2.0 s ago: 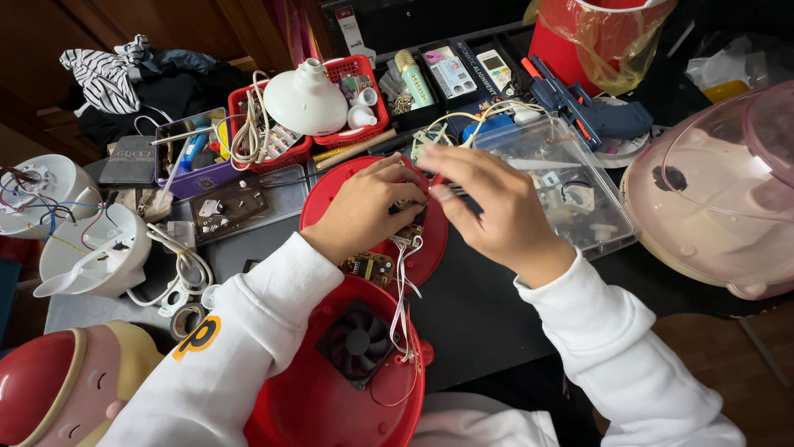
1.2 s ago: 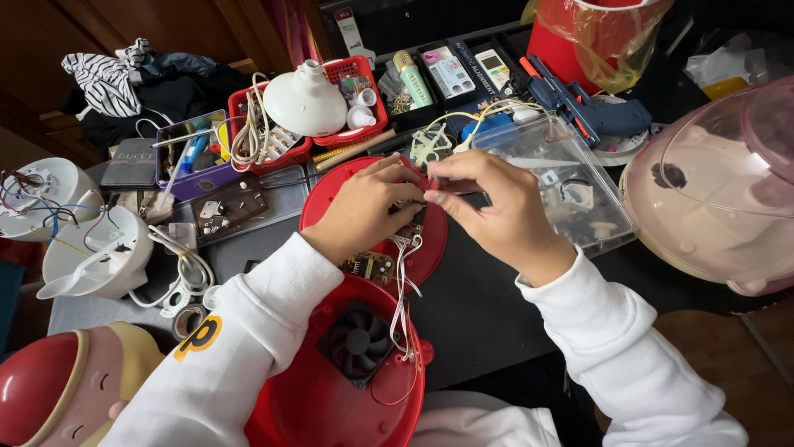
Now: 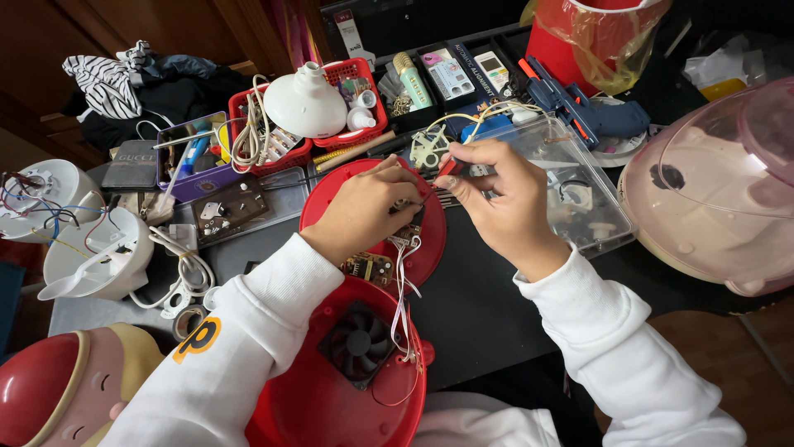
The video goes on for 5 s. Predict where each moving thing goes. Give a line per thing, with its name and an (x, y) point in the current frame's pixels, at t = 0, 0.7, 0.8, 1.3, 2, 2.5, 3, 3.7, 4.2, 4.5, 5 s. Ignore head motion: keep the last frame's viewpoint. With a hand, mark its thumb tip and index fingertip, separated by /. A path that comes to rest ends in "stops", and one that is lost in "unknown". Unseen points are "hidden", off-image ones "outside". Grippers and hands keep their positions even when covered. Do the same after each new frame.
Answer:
right hand: (446, 173)/(455, 146) (440, 175)/(460, 153) (436, 179)/(461, 157) (439, 180)/(465, 162) (442, 174)/(463, 155) (447, 174)/(458, 156) (447, 176)/(458, 160) (437, 185)/(437, 163) (436, 181)/(438, 157) (441, 177)/(448, 154) (445, 174)/(453, 155)

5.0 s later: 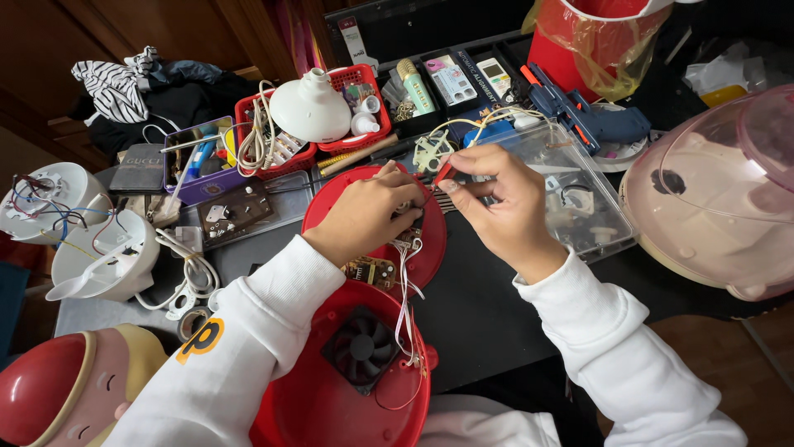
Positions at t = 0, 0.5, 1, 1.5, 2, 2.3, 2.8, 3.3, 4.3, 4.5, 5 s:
right hand: (447, 178)/(455, 159) (437, 189)/(441, 170) (440, 184)/(448, 165) (444, 181)/(453, 162) (449, 179)/(449, 154) (448, 181)/(450, 154) (448, 181)/(457, 158) (448, 178)/(454, 153) (454, 182)/(459, 155) stops

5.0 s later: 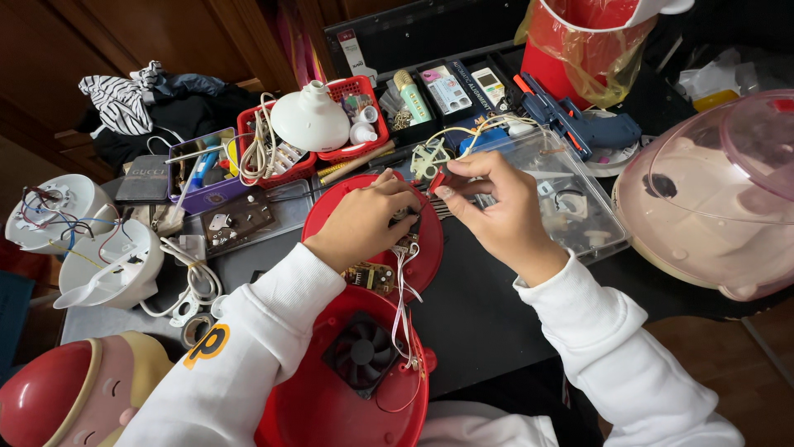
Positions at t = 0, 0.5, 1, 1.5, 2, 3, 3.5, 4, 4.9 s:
small red-handled screwdriver: (437, 181) (436, 185) (434, 190) (433, 190) (438, 187) (468, 173) hidden hidden hidden
left hand: (415, 221)/(415, 213) (415, 221)/(414, 213) (415, 221)/(415, 212) (413, 217)/(416, 212) (392, 211)/(417, 214) (408, 220)/(414, 213) (405, 217)/(396, 230) (381, 237)/(385, 237) (382, 242)/(376, 245)
right hand: (446, 187)/(453, 165) (437, 190)/(444, 170) (437, 193)/(440, 174) (435, 194)/(438, 174) (437, 194)/(446, 171) (452, 177)/(474, 155) (570, 162)/(547, 150) (568, 207)/(562, 204) (586, 242)/(588, 243)

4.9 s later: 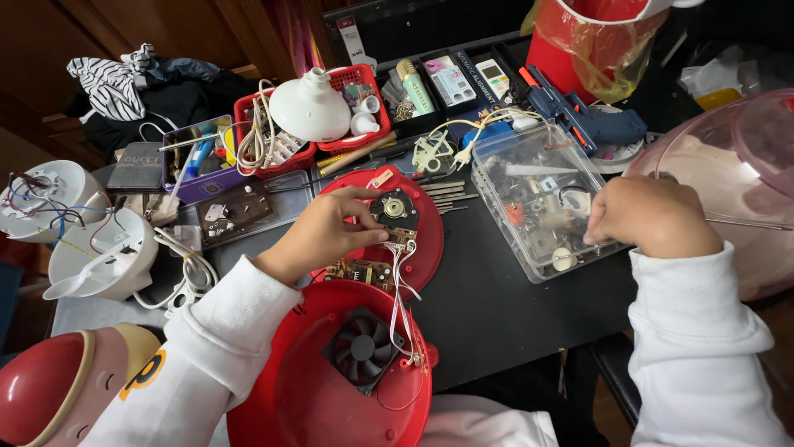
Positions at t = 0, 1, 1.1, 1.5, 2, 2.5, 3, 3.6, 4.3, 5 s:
round red appliance base with electronics: (376, 235) (398, 241) (400, 242) (400, 244) (400, 245) (398, 244) (400, 243) stops
small brown circuit board with white wires: (399, 236) (428, 247) (431, 249) (429, 248) (428, 249) (426, 252) hidden hidden (425, 248) (427, 248)
left hand: (385, 238)/(379, 241) (414, 246)/(411, 226) stops
right hand: (590, 241)/(592, 241) (462, 235)/(455, 229) (452, 239)/(447, 233) (435, 239)/(432, 229) (429, 238)/(425, 230) (429, 241)/(424, 239) (426, 239)/(432, 237) (430, 242)/(431, 240) (499, 205)/(494, 199) (541, 208)/(533, 196)

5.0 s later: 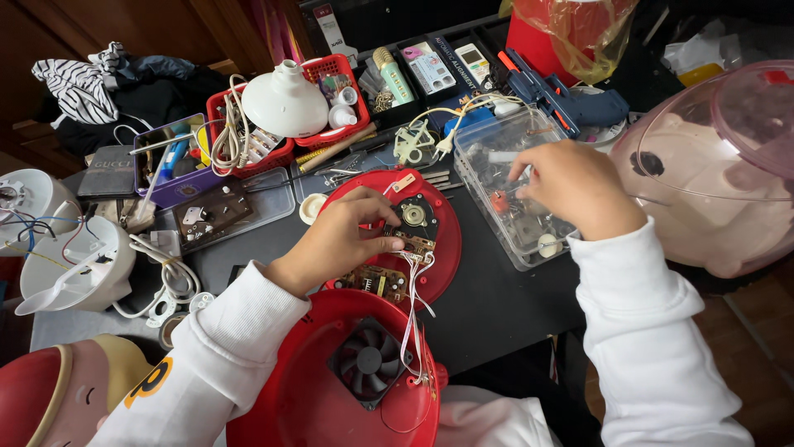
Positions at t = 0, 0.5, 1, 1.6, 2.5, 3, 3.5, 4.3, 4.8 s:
small red-handled screwdriver: hidden hidden hidden hidden hidden hidden (457, 192) (448, 188) (443, 205)
left hand: (400, 244)/(397, 224) (400, 245)/(396, 215) (403, 247)/(396, 201) (402, 244)/(397, 202) (401, 245)/(402, 239) (401, 244)/(398, 242) (403, 246)/(399, 243) (395, 232)/(405, 237) (392, 220)/(406, 234)
right hand: (526, 195)/(518, 183) (508, 198)/(501, 208) (438, 211)/(432, 210) (415, 231)/(413, 231) (418, 234)/(418, 228) (419, 233)/(420, 227) (445, 195)/(437, 185) (437, 190)/(436, 185) (426, 204)/(425, 213)

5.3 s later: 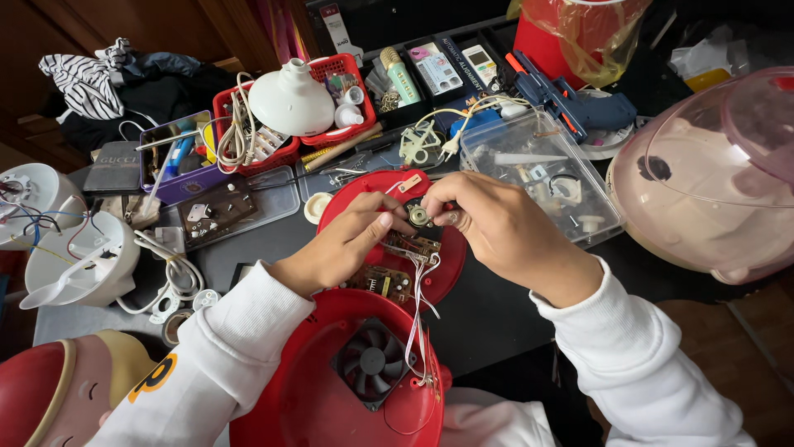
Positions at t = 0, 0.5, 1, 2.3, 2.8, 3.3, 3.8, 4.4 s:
small red-handled screwdriver: (447, 206) (449, 202) (473, 189) (468, 187) (463, 190) (454, 196) (452, 203) (461, 192)
left hand: (389, 216)/(413, 236) (399, 221)/(410, 235) (409, 232)/(407, 228) (406, 231)/(411, 229) (409, 235)/(413, 228) (403, 233)/(413, 207) (401, 234)/(412, 209) (409, 239)/(417, 216)
right hand: (437, 203)/(435, 218) (442, 200)/(437, 216) (466, 179)/(464, 186) (469, 177)/(469, 178) (461, 181)/(462, 183) (448, 195)/(445, 199) (442, 201)/(440, 216) (458, 185)/(454, 194)

